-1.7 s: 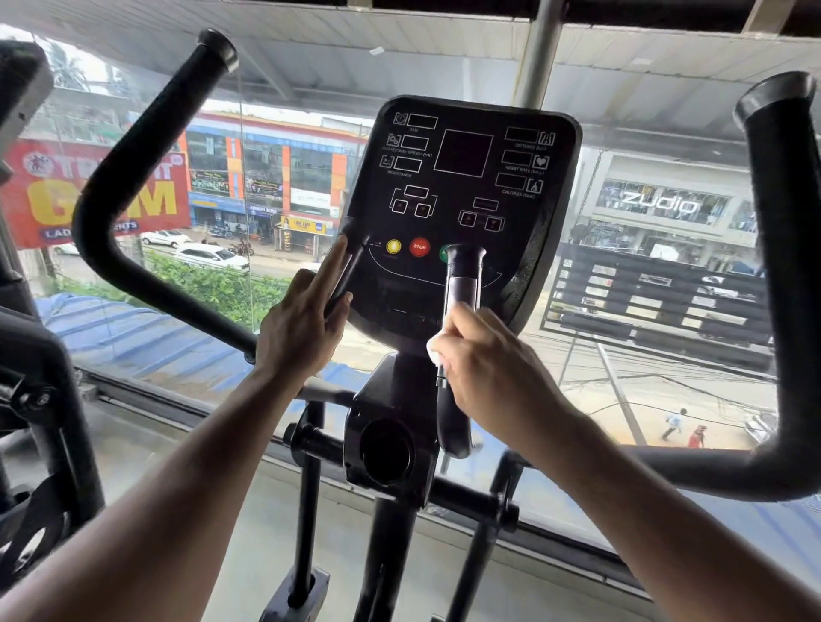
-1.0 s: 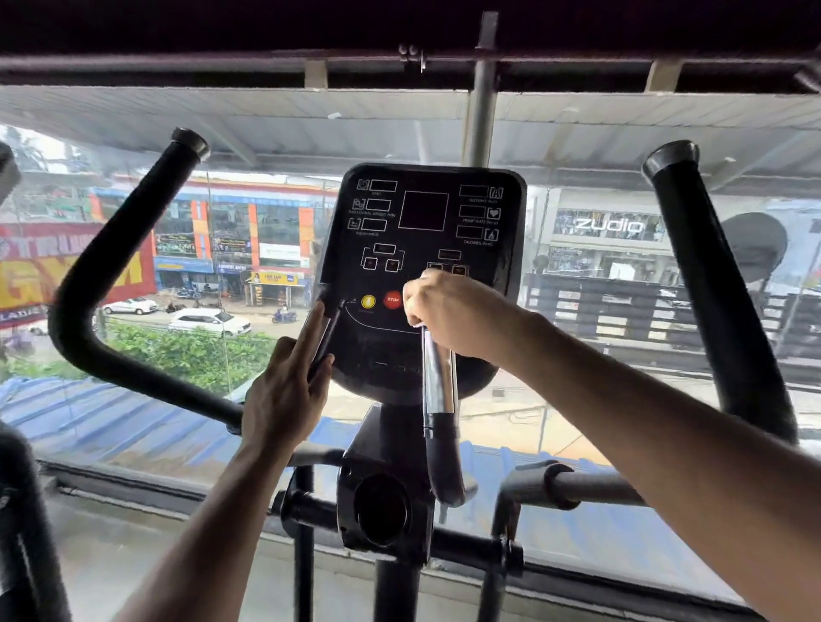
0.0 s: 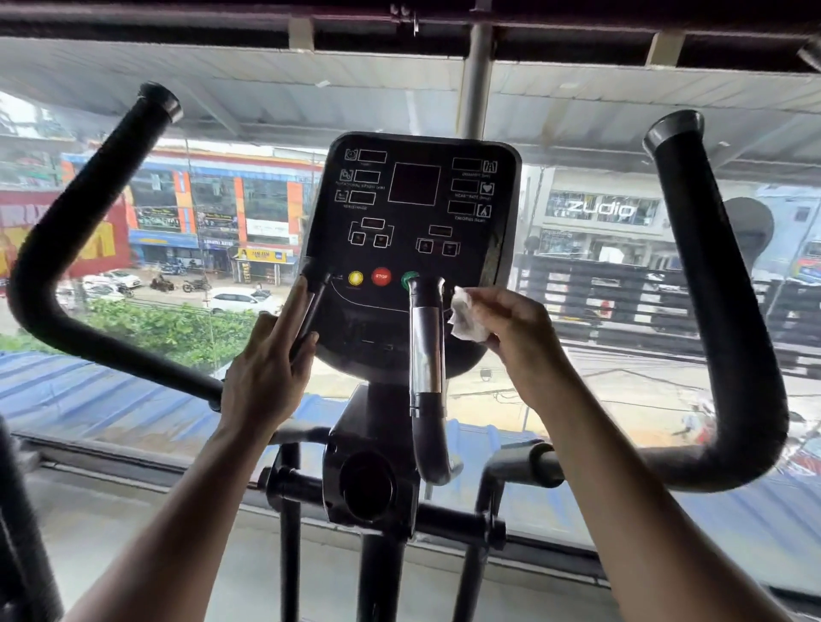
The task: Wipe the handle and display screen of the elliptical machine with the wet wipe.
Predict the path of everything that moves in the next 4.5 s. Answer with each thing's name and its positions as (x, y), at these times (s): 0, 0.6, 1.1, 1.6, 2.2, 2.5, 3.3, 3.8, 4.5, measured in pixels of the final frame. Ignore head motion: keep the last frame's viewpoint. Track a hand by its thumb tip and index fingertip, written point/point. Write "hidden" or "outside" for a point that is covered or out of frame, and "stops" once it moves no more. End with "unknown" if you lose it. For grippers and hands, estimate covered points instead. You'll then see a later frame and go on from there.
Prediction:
white wet wipe: (466, 317) (403, 332) (405, 297) (398, 323) (401, 378) (402, 374) (401, 328) (401, 328) (410, 382)
right hand: (472, 307)/(464, 298) (433, 329)/(418, 325) (429, 303)/(415, 292) (412, 334)/(393, 324) (428, 374)/(410, 369) (433, 377)/(425, 367) (413, 313)/(399, 329) (415, 349)/(406, 363) (432, 399)/(414, 388)

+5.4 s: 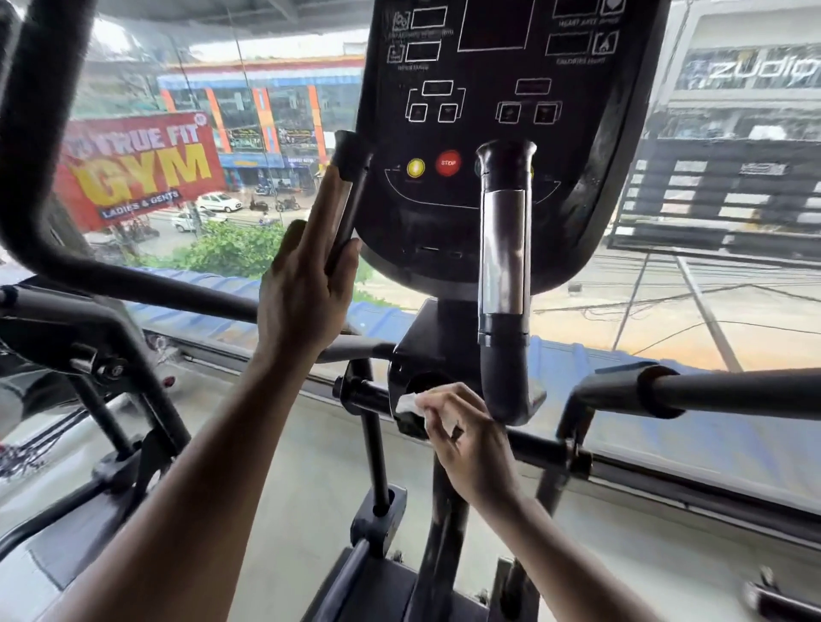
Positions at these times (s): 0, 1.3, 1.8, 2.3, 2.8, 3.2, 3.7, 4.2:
white wet wipe: (409, 404) (425, 308) (429, 315) (425, 332) (425, 333) (419, 331) (416, 340) (430, 307)
right hand: (431, 406)/(420, 405) (419, 325)/(422, 328) (400, 332)/(423, 324) (395, 366)/(416, 330) (391, 374)/(411, 332) (389, 379)/(409, 331) (384, 384)/(407, 336) (399, 323)/(429, 306)

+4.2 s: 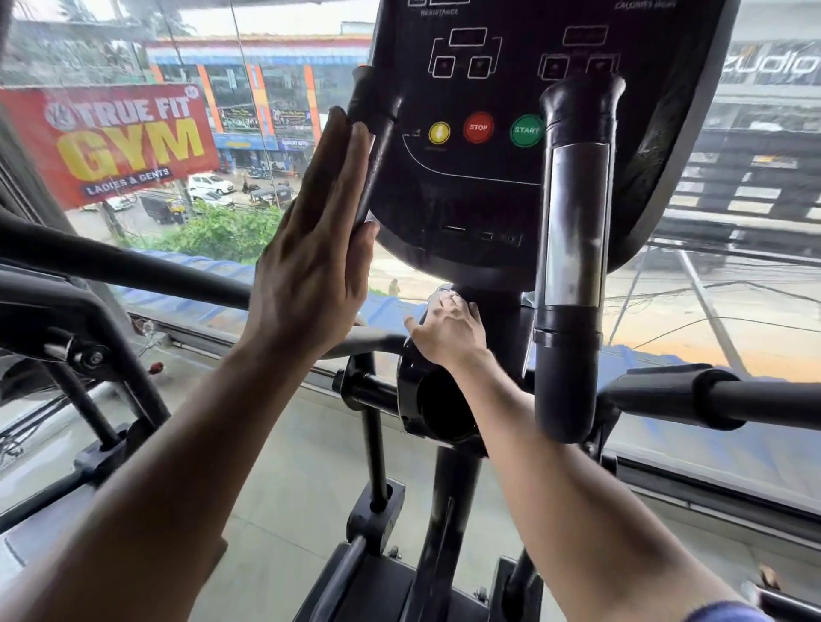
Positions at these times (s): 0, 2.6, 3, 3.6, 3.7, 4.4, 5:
white wet wipe: (445, 296) hidden (486, 356) (490, 418) (491, 429) (416, 395) (427, 402)

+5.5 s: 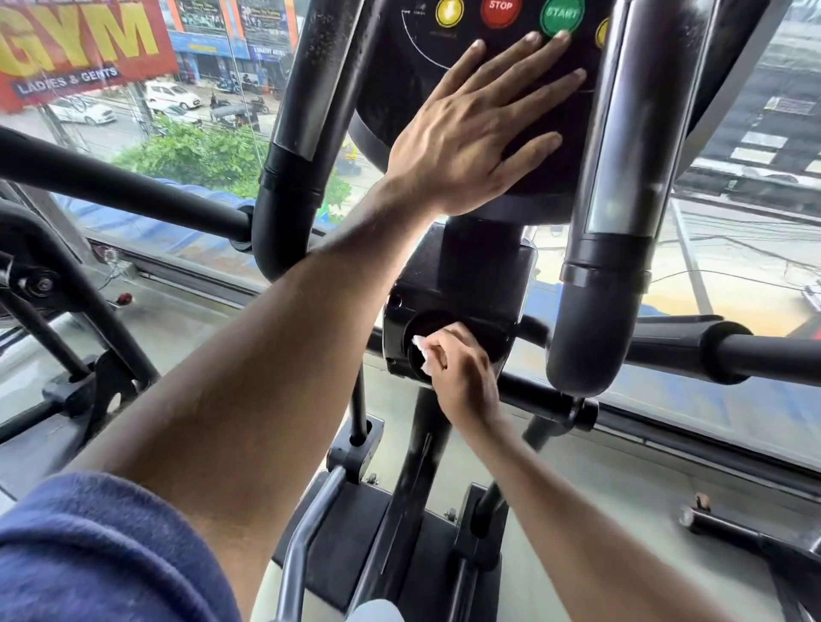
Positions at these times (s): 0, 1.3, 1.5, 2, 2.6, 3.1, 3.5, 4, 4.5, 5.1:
white wet wipe: (425, 350) (432, 322) (447, 320) (412, 350) (419, 357) (424, 362) (429, 366) (448, 353) (469, 441) outside
left hand: (552, 125)/(568, 68) (548, 128)/(564, 62) (547, 129)/(564, 61) (550, 133)/(563, 65) (508, 179)/(506, 103) (505, 178)/(501, 100) (509, 185)/(502, 102) (473, 250)/(478, 122) (404, 470)/(375, 389) outside
right hand: (428, 348)/(423, 347) (412, 351)/(429, 319) (419, 354)/(447, 323) (423, 373)/(411, 359) (445, 375)/(432, 380) (441, 365)/(427, 357) (452, 365)/(445, 356) (459, 373)/(456, 366) (476, 449)/(477, 443) outside

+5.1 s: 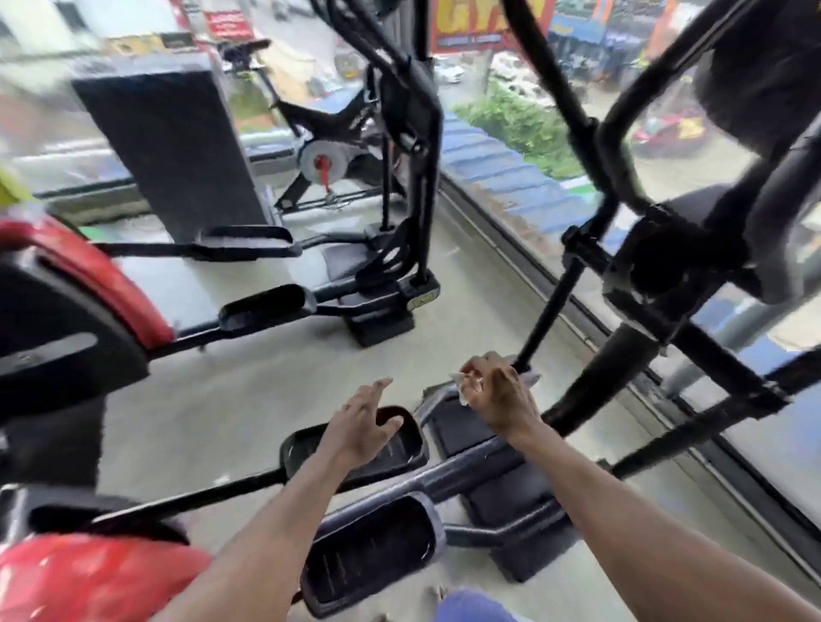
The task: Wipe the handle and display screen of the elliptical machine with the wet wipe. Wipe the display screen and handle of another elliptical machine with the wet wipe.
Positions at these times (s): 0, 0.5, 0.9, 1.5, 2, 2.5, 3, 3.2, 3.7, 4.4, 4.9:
white wet wipe: (463, 387) (251, 520) outside outside hidden hidden outside outside outside outside (40, 170)
left hand: (391, 415)/(379, 378) (192, 614)/(165, 591) outside outside unknown
right hand: (454, 378)/(458, 378) (237, 515)/(258, 505) outside outside unknown

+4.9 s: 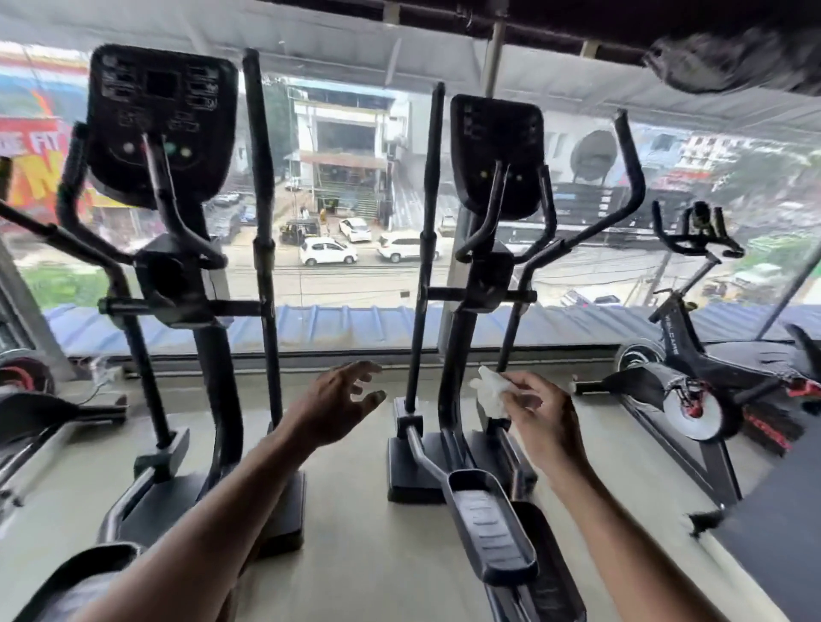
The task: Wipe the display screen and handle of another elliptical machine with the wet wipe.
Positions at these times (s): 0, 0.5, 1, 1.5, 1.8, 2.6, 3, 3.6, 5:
white wet wipe: (491, 391) (507, 302) (507, 252) (515, 225) (514, 181) (491, 107) (472, 95) (480, 98) (490, 99)
left hand: (384, 394)/(383, 373) (443, 284)/(443, 267) (446, 256)/(452, 240) (479, 194)/(483, 180) (494, 152)/(487, 136) (467, 118)/(451, 103) (474, 106)/(461, 92) (472, 108)/(459, 94) (490, 122)/(483, 102)
right hand: (500, 399)/(498, 383) (515, 304)/(511, 285) (511, 260)/(510, 247) (519, 228)/(516, 216) (519, 185)/(517, 177) (495, 112)/(493, 97) (475, 106)/(471, 99) (492, 102)/(479, 95) (497, 99)/(493, 99)

